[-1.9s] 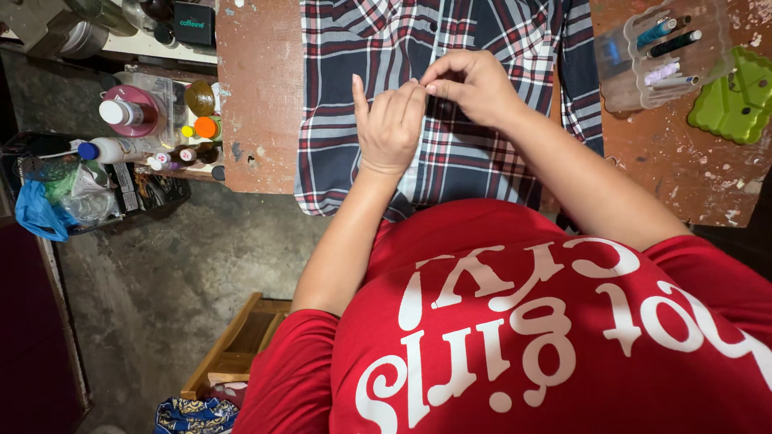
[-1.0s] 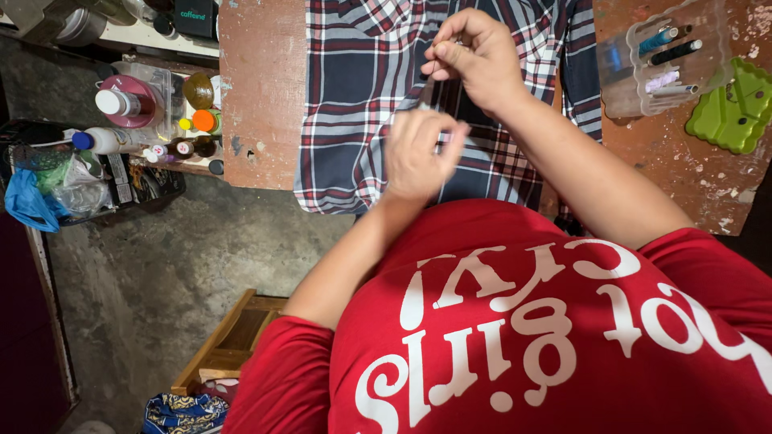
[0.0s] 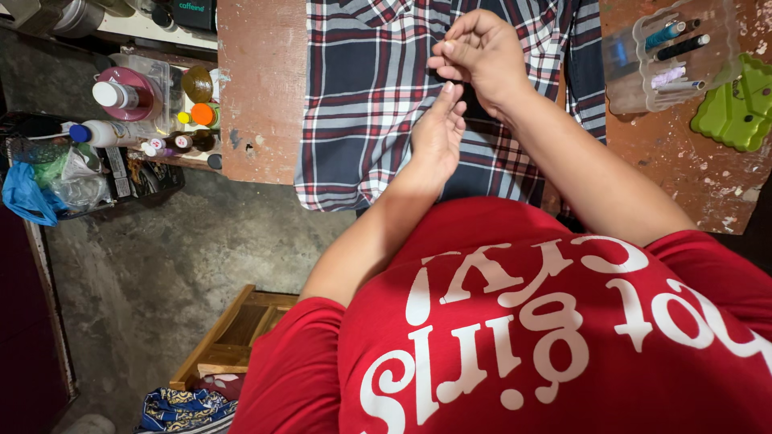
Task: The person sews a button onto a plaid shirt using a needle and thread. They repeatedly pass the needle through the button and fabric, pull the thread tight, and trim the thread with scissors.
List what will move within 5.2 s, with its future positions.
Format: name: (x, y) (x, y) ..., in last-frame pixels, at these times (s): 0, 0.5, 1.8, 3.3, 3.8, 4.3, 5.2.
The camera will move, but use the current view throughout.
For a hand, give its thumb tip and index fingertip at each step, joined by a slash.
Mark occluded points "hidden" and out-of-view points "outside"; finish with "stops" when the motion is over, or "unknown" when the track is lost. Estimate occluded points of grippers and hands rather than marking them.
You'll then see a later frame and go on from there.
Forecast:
navy plaid shirt: (432, 36) (442, 39) outside outside outside outside outside
sewing needle with thread: (443, 45) hidden hidden (451, 56) (449, 55) (448, 55) (460, 51)
left hand: (448, 89)/(458, 91) (445, 97)/(442, 104) (445, 45)/(450, 45) (448, 40)/(454, 39) (452, 38)/(455, 39) (451, 38)/(456, 40) (452, 30)/(455, 30)
right hand: (445, 39)/(449, 34) (444, 94)/(446, 92) (430, 70)/(433, 65) (448, 64)/(452, 60) (448, 61)/(454, 57) (447, 60)/(454, 57) (465, 57)/(466, 53)

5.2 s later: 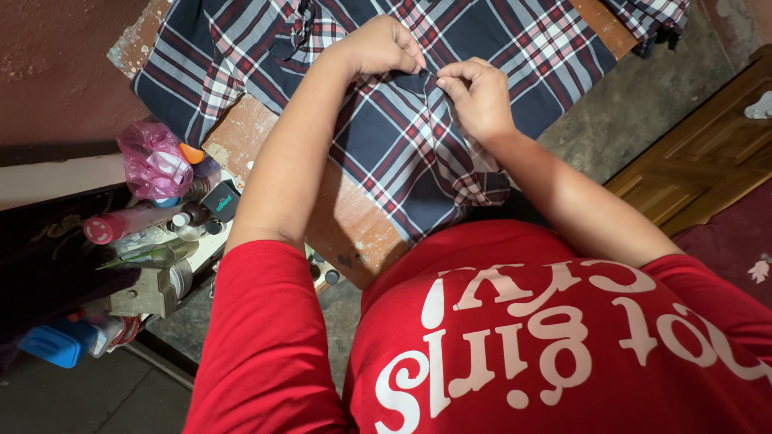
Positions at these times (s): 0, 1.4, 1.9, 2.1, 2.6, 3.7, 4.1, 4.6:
sewing needle with thread: (434, 78) (430, 78) (433, 80) (434, 81) (436, 82) (427, 59) (425, 75) (425, 81)
left hand: (415, 69)/(417, 66) (419, 69)/(424, 66) (426, 87)/(435, 78) (424, 104)/(430, 86) (424, 100)/(421, 90) (421, 104)/(418, 97) (418, 101)/(418, 100) (415, 92)/(411, 89)
right hand: (442, 78)/(440, 75) (431, 79)/(445, 80) (427, 90)/(451, 89) (428, 94)/(450, 92) (441, 81)/(438, 81) (435, 48)/(430, 58) (430, 67)/(428, 66) (430, 78)/(428, 73)

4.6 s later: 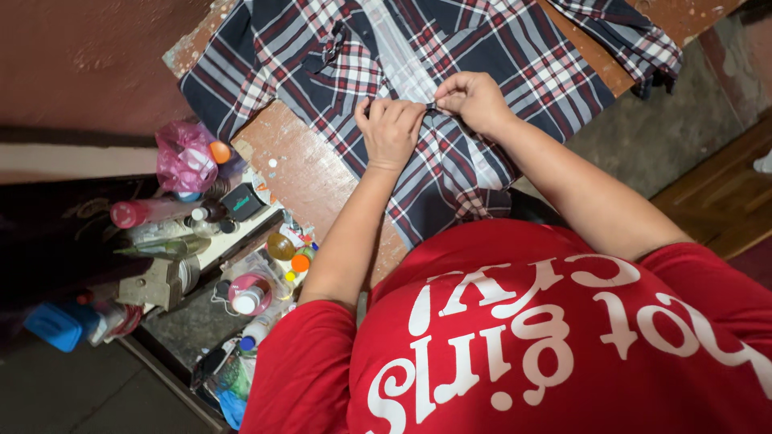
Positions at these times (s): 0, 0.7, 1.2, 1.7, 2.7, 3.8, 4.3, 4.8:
navy plaid shirt: (408, 63) (413, 63) (425, 72) (426, 69) (437, 69) (435, 72) stops
sewing needle with thread: (434, 102) (453, 97) (458, 95) (457, 101) (456, 114) (459, 107) (460, 109) (456, 104)
small dark button: (429, 106) hidden hidden hidden (456, 108) (457, 113) (457, 112) (451, 106)
left hand: (424, 111)/(421, 107) (427, 106)/(430, 90) (433, 114)/(430, 113) (448, 109)/(442, 112) (451, 108)/(444, 104) (454, 115)/(448, 106) (457, 116)/(449, 106) (444, 112)/(440, 107)
right hand: (438, 100)/(437, 96) (457, 87)/(456, 85) (460, 89)/(459, 87) (465, 105)/(459, 89) (461, 111)/(462, 106) (466, 101)/(460, 104) (462, 105)/(459, 106) (458, 101)/(457, 103)

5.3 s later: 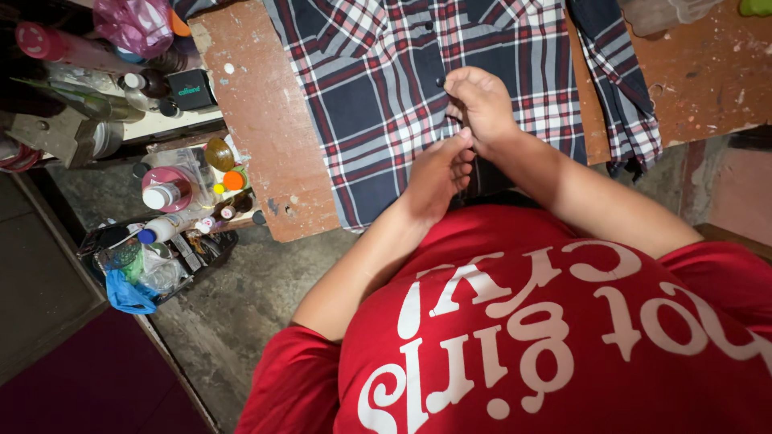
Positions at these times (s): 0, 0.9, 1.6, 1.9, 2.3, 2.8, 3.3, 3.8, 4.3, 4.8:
navy plaid shirt: (434, 48) (445, 25) (479, 35) (477, 39) stops
small dark button: (440, 82) (440, 82) (472, 91) (471, 90) (476, 86) (474, 83) (477, 84) (475, 85) (477, 86) hidden
left hand: (466, 135)/(471, 148) (471, 105)/(479, 115) (462, 88)/(464, 112) (462, 89)/(470, 101) (471, 81)/(474, 97) (469, 89)/(478, 88) (472, 89)/(480, 91) (472, 89)/(479, 93) (474, 89)/(480, 103) (474, 90)/(479, 103)
right hand: (453, 84)/(452, 84) (460, 76)/(457, 76) (483, 89)/(484, 90) (482, 94)/(481, 93) (491, 90)/(487, 84) (492, 78)/(486, 76) (494, 75)/(488, 61) (487, 85)/(482, 81) stops

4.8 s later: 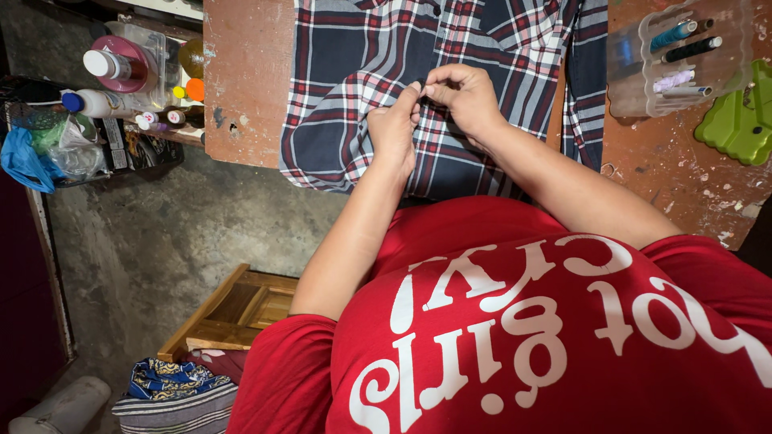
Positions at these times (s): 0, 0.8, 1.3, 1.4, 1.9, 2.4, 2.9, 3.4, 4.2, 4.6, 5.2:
sewing needle with thread: (423, 89) (427, 89) (427, 87) (427, 87) (426, 78) (425, 67) (429, 71) (425, 78) (426, 80) (425, 84) (421, 78)
left hand: (417, 85)/(417, 100) (419, 86)/(423, 95) (419, 88)/(422, 97) (420, 86)/(422, 96) (416, 85)/(416, 108) (416, 83)/(421, 94) (414, 78)/(415, 103) (413, 76)/(405, 116) (416, 78)/(408, 118) (418, 80)/(421, 108) (417, 76)/(423, 87)
right hand: (427, 87)/(425, 82) (430, 86)/(427, 82) (428, 79)/(434, 69) (429, 77)/(434, 64) (424, 90)/(419, 81) (433, 57)/(432, 55) (436, 70)/(437, 63) (434, 79)/(432, 72) (434, 80)/(434, 75) (433, 78)/(433, 73) (427, 69)/(429, 62)

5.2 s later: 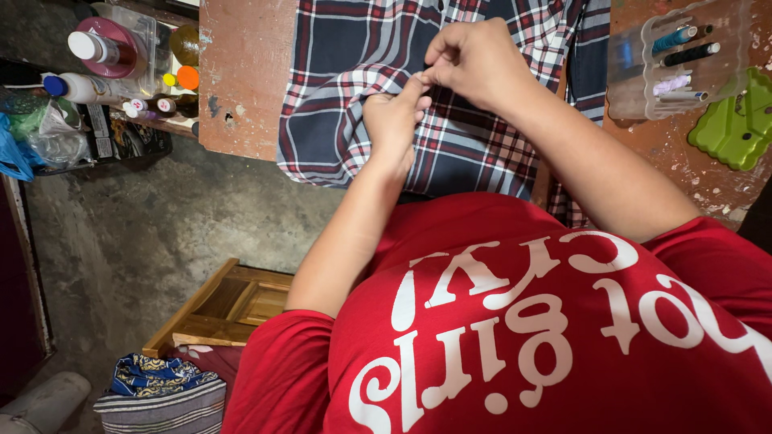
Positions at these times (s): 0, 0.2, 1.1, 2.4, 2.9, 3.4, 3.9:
navy plaid shirt: (432, 34) (433, 33) (437, 30) (443, 26) (443, 27) (442, 27) (442, 8)
sewing needle with thread: (425, 75) hidden hidden (426, 76) (452, 57) (445, 49) (434, 46)
left hand: (419, 73)/(425, 84) (414, 70)/(422, 79) (415, 71)/(423, 75) (414, 69)/(420, 75) (413, 71)/(419, 76) (430, 74)/(419, 45) (409, 55)/(409, 45)
right hand: (430, 66)/(433, 59) (448, 56)/(446, 42) (460, 89)/(437, 61) (427, 80)/(429, 77) (463, 52)/(459, 58) (454, 41)/(453, 45) (440, 39)/(439, 35)

